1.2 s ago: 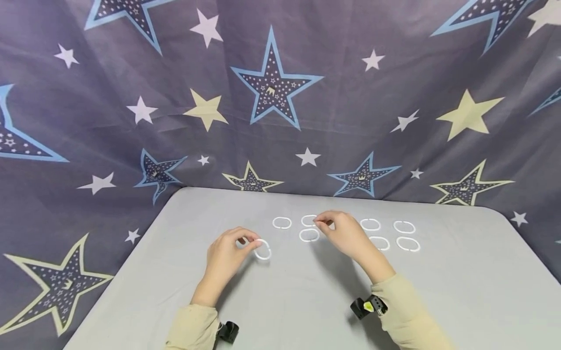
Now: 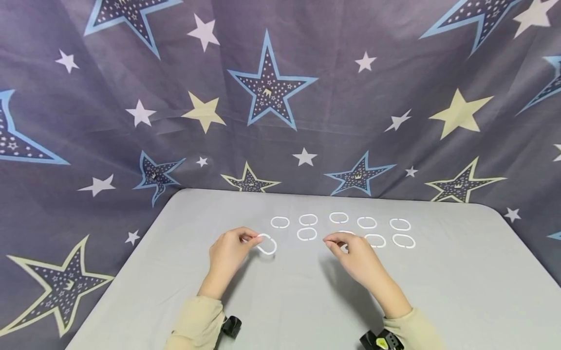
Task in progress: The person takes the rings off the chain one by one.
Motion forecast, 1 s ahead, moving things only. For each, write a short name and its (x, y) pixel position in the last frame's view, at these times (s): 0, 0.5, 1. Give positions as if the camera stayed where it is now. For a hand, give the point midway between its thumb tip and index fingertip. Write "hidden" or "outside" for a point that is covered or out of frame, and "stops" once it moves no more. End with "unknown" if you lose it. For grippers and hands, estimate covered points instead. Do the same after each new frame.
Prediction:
white plastic oval ring: (266, 244) (273, 240) (279, 236)
left hand: (255, 236) (262, 234) (268, 231)

